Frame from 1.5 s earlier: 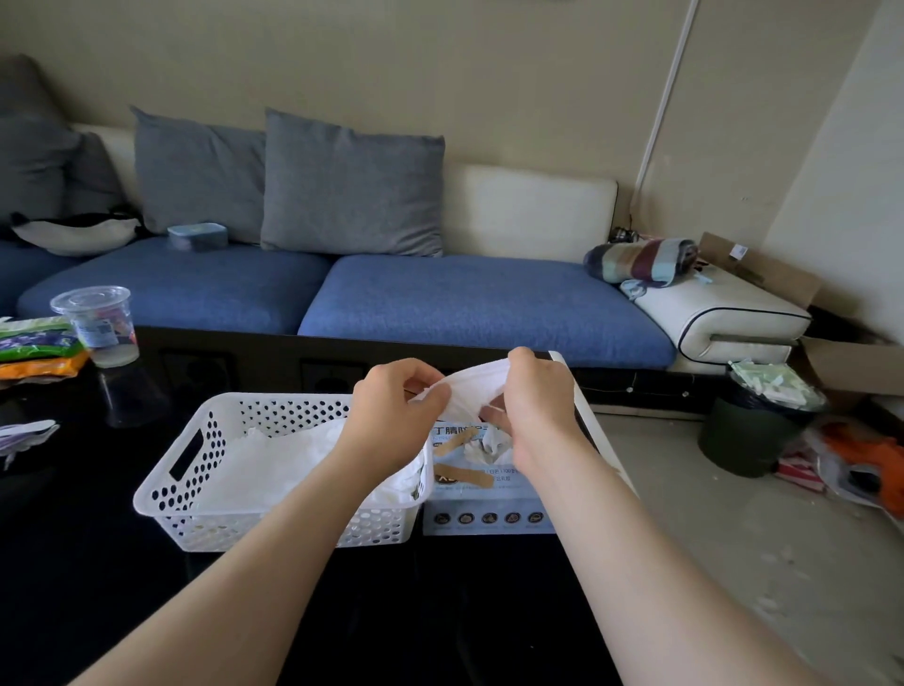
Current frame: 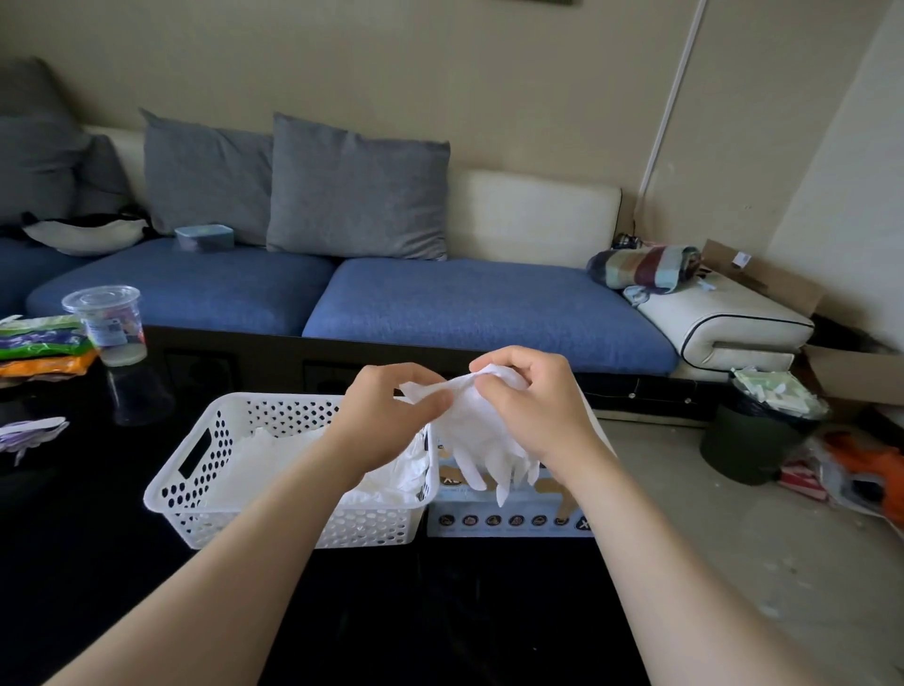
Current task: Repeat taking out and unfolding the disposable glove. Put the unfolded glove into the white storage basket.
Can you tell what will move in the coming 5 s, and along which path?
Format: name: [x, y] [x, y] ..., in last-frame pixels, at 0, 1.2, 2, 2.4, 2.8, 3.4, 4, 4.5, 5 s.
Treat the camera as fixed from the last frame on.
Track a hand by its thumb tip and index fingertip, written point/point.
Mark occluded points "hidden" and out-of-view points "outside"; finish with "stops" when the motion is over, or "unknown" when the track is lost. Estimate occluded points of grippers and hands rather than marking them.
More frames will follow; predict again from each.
white disposable glove: [480, 427] [368, 443] [312, 465] [356, 456] [317, 450] stops
white disposable glove: hidden hidden hidden hidden [500, 446] [511, 410] [503, 351] [456, 403] [413, 409]
left hand: [450, 388]/[451, 385] [305, 382]/[301, 407] [298, 435]/[302, 408] [325, 402]/[323, 418] [453, 451]/[454, 433] [482, 495]/[485, 457] [476, 372]/[480, 376] [413, 346]/[423, 373] [375, 313]/[384, 355]
right hand: [488, 378]/[471, 368] [414, 400]/[413, 402] [333, 454]/[351, 434] [426, 406]/[412, 392] [530, 452]/[517, 435] [530, 375]/[534, 395] [525, 329]/[518, 328] [490, 412]/[478, 415] [505, 444]/[484, 405]

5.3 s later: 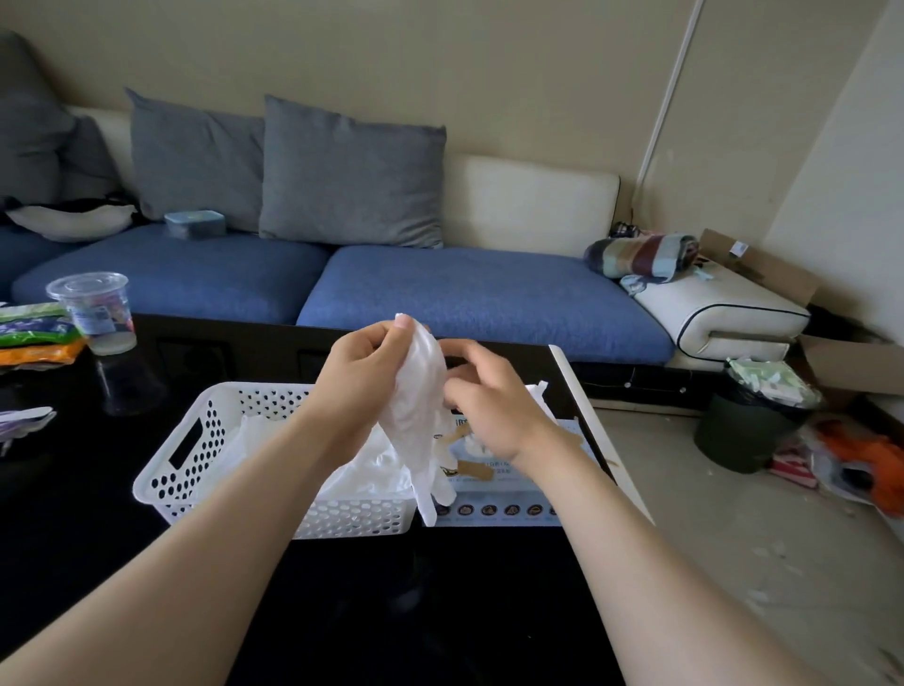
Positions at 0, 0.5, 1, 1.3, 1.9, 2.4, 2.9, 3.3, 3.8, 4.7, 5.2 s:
white disposable glove: [418, 410] [405, 440] [375, 442] [317, 434] [261, 445] [278, 453] [289, 452] [307, 460] [296, 454] stops
white disposable glove: [538, 399] [538, 399] [538, 399] [538, 399] [538, 399] [538, 399] [538, 399] [538, 399] [524, 411] [509, 350] [514, 367]
left hand: [408, 311]/[423, 358] [377, 331]/[392, 366] [369, 387]/[350, 401] [319, 393]/[289, 406] [248, 427]/[226, 400] [299, 451]/[313, 429] [316, 470]/[316, 437] [312, 450]/[296, 427] [368, 411]/[375, 415] [440, 375]/[463, 381] [463, 400]/[459, 405]
right hand: [441, 387]/[422, 360] [448, 384]/[461, 392] [433, 381]/[425, 385] [376, 373]/[388, 371] [346, 404]/[344, 378] [315, 485]/[314, 431] [343, 487]/[330, 452] [361, 423]/[375, 450] [523, 400]/[564, 371] [540, 321]/[524, 337] [561, 320]/[542, 336]

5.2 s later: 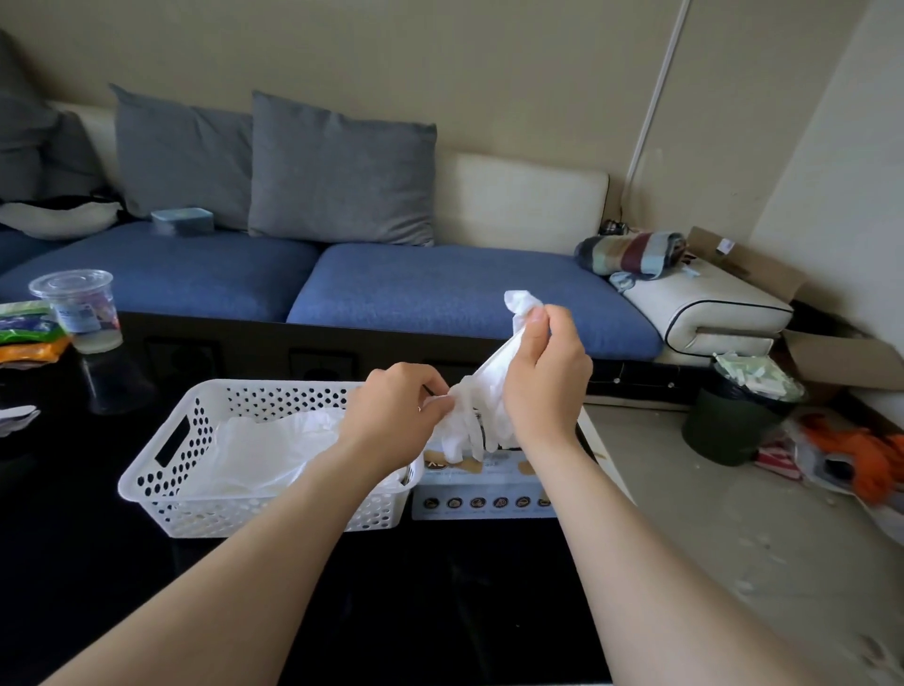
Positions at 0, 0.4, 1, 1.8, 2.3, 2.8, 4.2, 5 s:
white disposable glove: [501, 361] [533, 361] [498, 362] [361, 383] [364, 401] [335, 429] [258, 446] [296, 468]
white disposable glove: [459, 429] [475, 424] [470, 448] [470, 448] [470, 448] [470, 448] [470, 448] [472, 426]
left hand: [452, 394]/[448, 400] [459, 429]/[454, 411] [499, 399]/[462, 347] [345, 321]/[347, 348] [374, 302]/[380, 343] [317, 367]/[322, 396] [291, 481]/[296, 438] [429, 461]/[443, 428]
right hand: [548, 314]/[529, 330] [600, 304]/[578, 311] [551, 337]/[554, 343] [417, 383]/[425, 357] [432, 379]/[448, 397] [411, 386]/[424, 402] [313, 487]/[310, 448] [511, 406]/[517, 406]

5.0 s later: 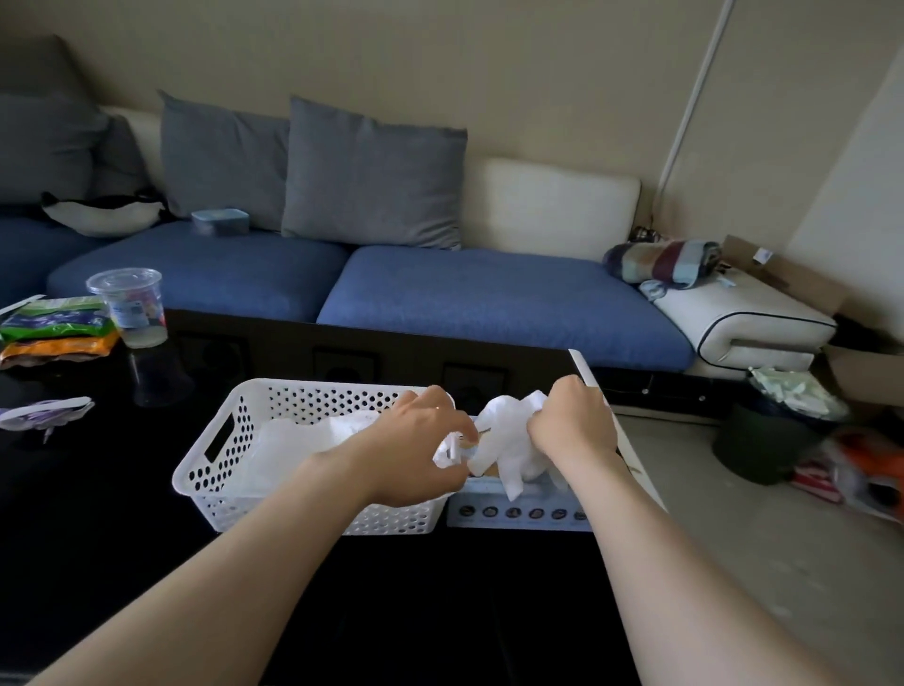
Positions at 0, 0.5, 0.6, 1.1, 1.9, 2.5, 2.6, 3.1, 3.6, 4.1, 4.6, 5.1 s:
white disposable glove: [511, 436] [528, 387] [523, 395] [450, 398] [426, 412] [439, 419] [445, 423] [389, 452] [312, 430] [282, 447] [315, 444] [374, 442]
left hand: [468, 469]/[482, 436] [467, 389]/[479, 408] [458, 347]/[478, 391] [440, 389]/[451, 359] [407, 331]/[407, 344] [413, 327]/[404, 365] [427, 330]/[425, 364] [365, 364]/[372, 389] [294, 374]/[299, 387] [304, 423]/[308, 395] [344, 473]/[338, 438] [386, 399]/[379, 387]
right hand: [548, 417]/[555, 417] [573, 350]/[572, 375] [553, 351]/[552, 371] [456, 408]/[467, 370] [455, 403]/[445, 386] [463, 367]/[459, 379] [465, 371]/[470, 387] [437, 418]/[429, 397] [394, 389]/[390, 386] [326, 410]/[352, 393] [359, 491]/[360, 441] [445, 412]/[431, 404]

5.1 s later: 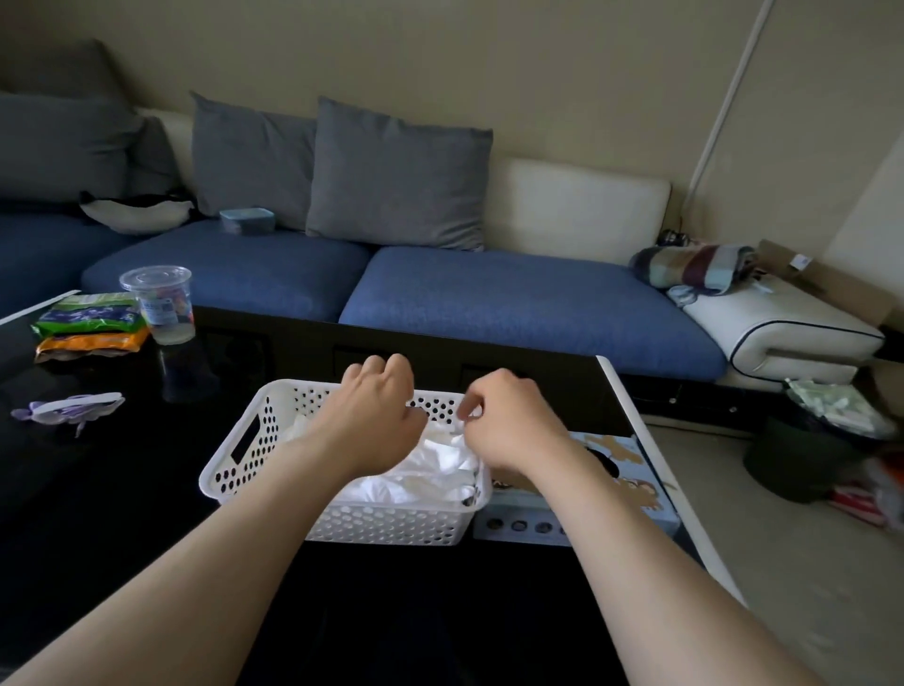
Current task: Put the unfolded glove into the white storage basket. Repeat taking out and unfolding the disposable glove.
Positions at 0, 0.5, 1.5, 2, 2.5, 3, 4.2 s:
white disposable glove: hidden hidden [554, 455] [546, 449] [560, 445] [562, 449] [535, 391]
left hand: [415, 405]/[408, 392] [531, 506]/[512, 431] [541, 517]/[521, 441] [540, 518]/[530, 434] [540, 517]/[530, 436] [562, 494]/[553, 432] [499, 331]/[499, 360]
right hand: [475, 420]/[460, 411] [550, 461]/[559, 462] [588, 448]/[597, 440] [529, 457]/[531, 439] [604, 426]/[606, 434] [567, 425]/[566, 441] [581, 421]/[583, 419]

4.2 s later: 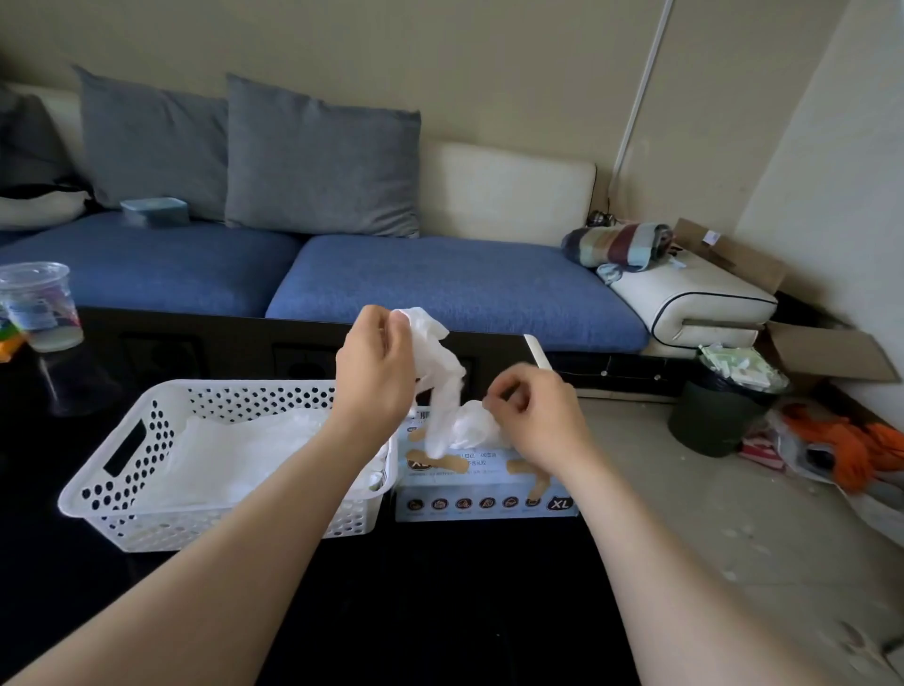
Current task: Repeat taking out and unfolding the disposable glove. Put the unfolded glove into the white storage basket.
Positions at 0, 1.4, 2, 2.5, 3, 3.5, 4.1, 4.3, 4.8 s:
white disposable glove: [435, 371] [421, 446] [380, 422] [290, 417] [243, 452] [271, 451] [240, 446] stops
white disposable glove: [476, 426] [476, 426] [476, 426] [476, 426] [476, 426] [476, 426] [476, 426] [458, 431] [466, 406]
left hand: [395, 312]/[400, 342] [379, 360]/[378, 376] [338, 355]/[339, 360] [237, 378]/[236, 372] [187, 426]/[161, 397] [249, 477]/[233, 452] [364, 409]/[363, 412] [421, 434]/[424, 424] [433, 481]/[455, 439]
right hand: [490, 397]/[491, 395] [440, 374]/[434, 368] [420, 352]/[415, 358] [311, 356]/[338, 353] [283, 400]/[278, 376] [288, 491]/[299, 441] [459, 415]/[458, 387] [480, 411]/[478, 406] [482, 354]/[478, 367]

